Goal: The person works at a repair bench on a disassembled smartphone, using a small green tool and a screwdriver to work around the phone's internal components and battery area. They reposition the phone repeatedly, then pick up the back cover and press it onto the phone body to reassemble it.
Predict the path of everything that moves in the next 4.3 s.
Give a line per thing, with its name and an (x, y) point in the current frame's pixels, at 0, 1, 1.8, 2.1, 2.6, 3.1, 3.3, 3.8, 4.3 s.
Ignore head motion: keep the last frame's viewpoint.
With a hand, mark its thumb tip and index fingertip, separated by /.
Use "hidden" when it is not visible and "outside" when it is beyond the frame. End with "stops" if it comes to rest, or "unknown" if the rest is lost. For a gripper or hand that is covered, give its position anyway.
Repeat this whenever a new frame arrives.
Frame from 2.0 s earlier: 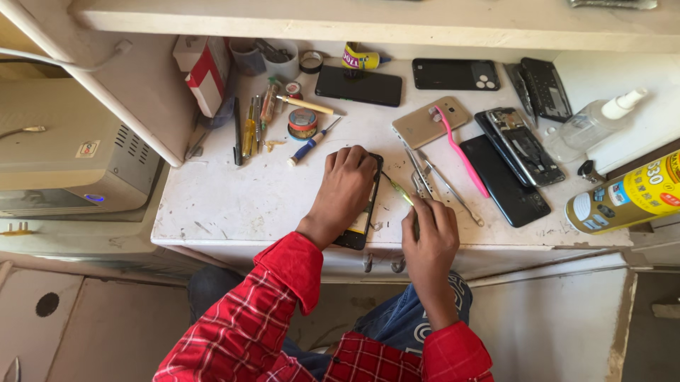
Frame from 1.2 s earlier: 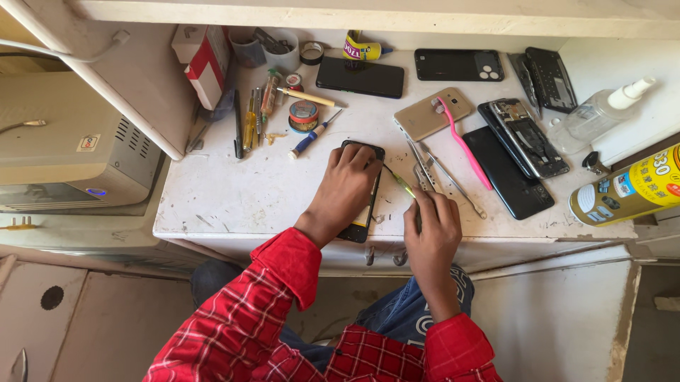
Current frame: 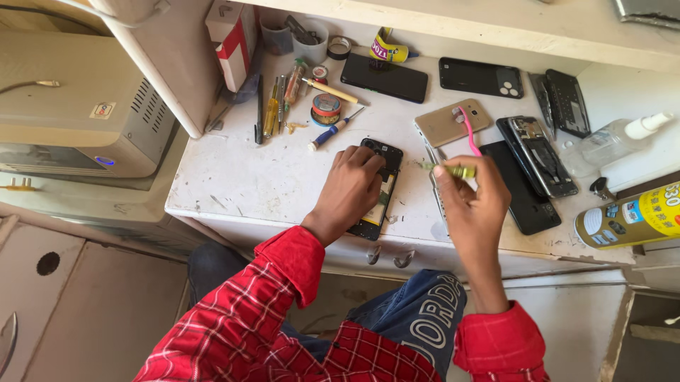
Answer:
green precision screwdriver: (450, 170) (428, 145) (426, 145) (428, 145) (429, 146) (424, 143) (423, 139) (425, 135) (420, 151)
left hand: (378, 177)/(384, 164) (371, 166)/(371, 145) (376, 162)/(377, 141) (375, 160)/(377, 140) (376, 160)/(377, 139) (377, 158)/(377, 138) (381, 158)/(379, 137) (383, 157)/(381, 134) (370, 162)/(372, 143)
right hand: (439, 170)/(447, 165) (422, 143)/(434, 120) (423, 144)/(435, 120) (423, 144)/(436, 121) (424, 143)/(437, 122) (413, 144)/(423, 126) (414, 143)/(426, 127) (407, 140)/(419, 114) (411, 150)/(426, 146)

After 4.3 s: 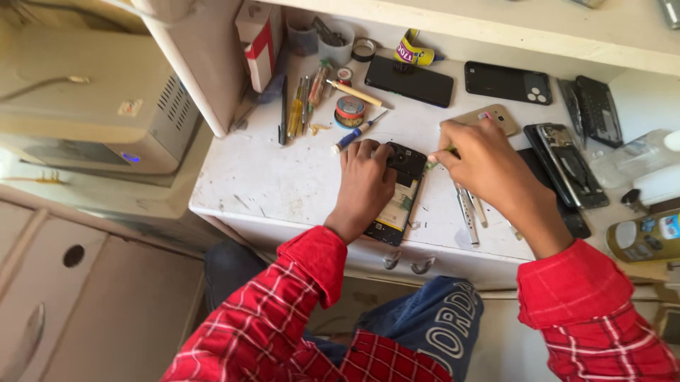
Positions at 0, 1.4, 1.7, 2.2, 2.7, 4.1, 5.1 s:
green precision screwdriver: (442, 156) hidden hidden hidden hidden (422, 150) (411, 153)
left hand: (390, 166)/(393, 147) (365, 224)/(353, 202) (367, 224)/(353, 202) (360, 224)/(349, 205) (361, 224)/(350, 204) (365, 224)/(354, 203) (365, 222)/(355, 203)
right hand: (433, 154)/(448, 151) (411, 158)/(430, 154) (412, 161)/(429, 153) (415, 165)/(422, 149) (420, 167)/(426, 153) (414, 152)/(426, 152) (406, 156)/(417, 154)

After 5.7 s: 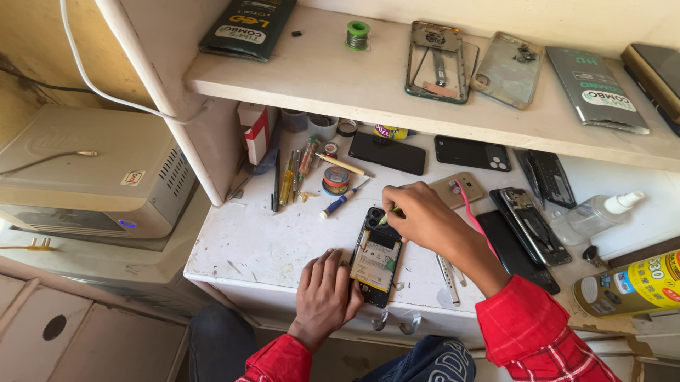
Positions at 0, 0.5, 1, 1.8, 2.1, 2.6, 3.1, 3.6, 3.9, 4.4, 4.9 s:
green precision screwdriver: (391, 214) (386, 215) (383, 215) (410, 219) (411, 219) (403, 216) (426, 223) (419, 222) (423, 217) (432, 200) (430, 202)
right hand: (388, 217)/(397, 214) (375, 219)/(391, 207) (377, 212)/(387, 205) (406, 219)/(414, 223) (408, 222)/(417, 223) (400, 217)/(409, 221) (418, 229)/(423, 229) (418, 230)/(417, 222) (419, 221)/(423, 226) (431, 201)/(431, 203) (425, 207)/(429, 198)

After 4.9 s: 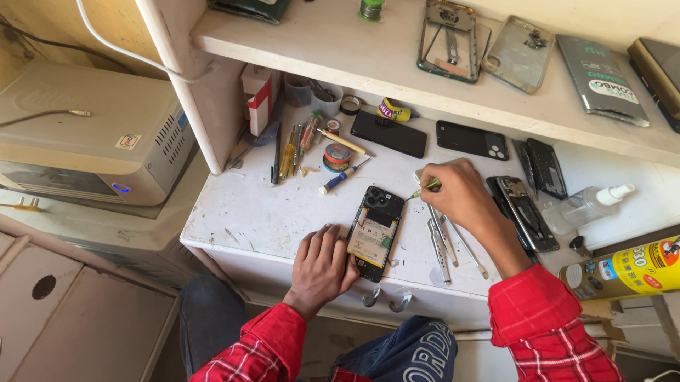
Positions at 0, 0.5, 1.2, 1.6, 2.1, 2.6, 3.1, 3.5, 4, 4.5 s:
green precision screwdriver: (427, 187) (425, 186) (425, 195) (422, 285) (400, 265) (389, 248) (379, 242) (363, 239) (396, 252) (426, 263)
left hand: (351, 255)/(340, 238) (350, 253)/(339, 238) (354, 264)/(341, 234) (363, 278)/(339, 235) (372, 268)/(344, 241) (373, 267)/(346, 236) (373, 266)/(346, 235) (372, 265)/(346, 235) (371, 265)/(345, 238) (366, 265)/(343, 239)
right hand: (422, 191)/(426, 183) (419, 189)/(421, 185) (423, 197)/(421, 188) (418, 292)/(414, 279) (395, 268)/(397, 257) (389, 253)/(390, 243) (380, 249)/(381, 236) (368, 237)/(371, 233) (364, 241)/(370, 238) (424, 273)/(435, 252)

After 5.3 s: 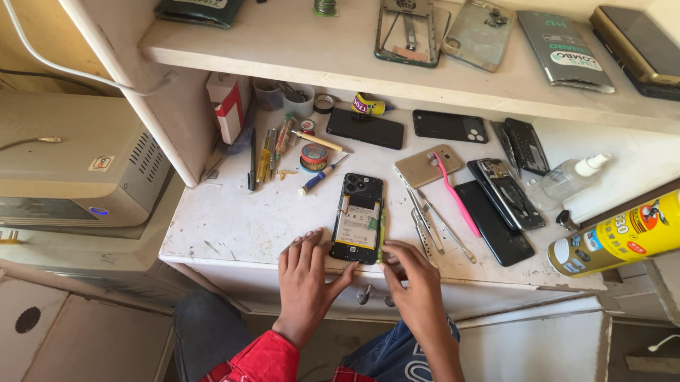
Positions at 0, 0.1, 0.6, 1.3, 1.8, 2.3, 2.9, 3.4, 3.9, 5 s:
blue screwdriver with white cap: (321, 176) (321, 176) (321, 176) (321, 176) (321, 176) (321, 176) (297, 164) (317, 174) stops
left hand: (352, 265)/(327, 240) (352, 265)/(326, 241) (343, 263)/(323, 240) (345, 271)/(323, 249) (342, 267)/(323, 233) (344, 246)/(333, 217) (295, 177)/(294, 178) (336, 200)/(321, 189) (364, 214)/(350, 194) (348, 207)/(336, 190)
right hand: (382, 266)/(384, 243) (382, 264)/(383, 243) (379, 263)/(381, 246) (376, 266)/(378, 248) (378, 268)/(381, 249) (382, 269)/(385, 252) (381, 271)/(386, 254) (382, 270)/(386, 251) (385, 267)/(389, 253) (381, 268)/(385, 256)

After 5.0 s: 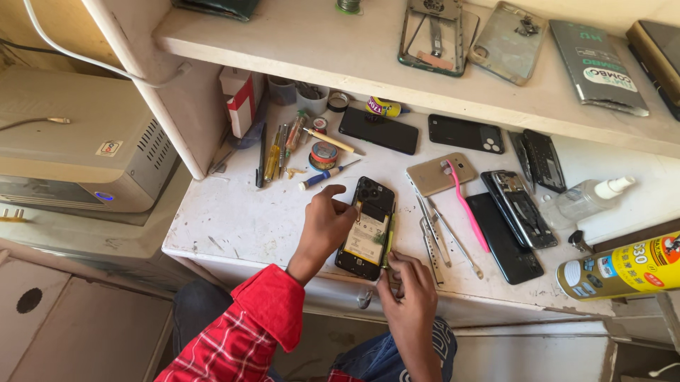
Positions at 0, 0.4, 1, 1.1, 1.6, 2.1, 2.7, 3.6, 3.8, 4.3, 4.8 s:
left hand: (354, 208)/(343, 189) (361, 215)/(348, 205) (353, 210)/(343, 193) (352, 208)/(342, 190) (348, 210)/(342, 186) (357, 215)/(341, 189) (353, 216)/(349, 200) (358, 226)/(355, 193) (356, 223)/(352, 191) (354, 217)/(350, 186) (356, 218)/(352, 192)
right hand: (383, 273)/(388, 262) (382, 273)/(387, 261) (381, 271)/(388, 255) (381, 270)/(388, 253) (382, 269)/(389, 253) (381, 270)/(391, 253) (446, 132)/(445, 119) (413, 215)/(415, 204) (372, 294)/(369, 276) (406, 362)/(402, 356) (468, 181)/(460, 168)

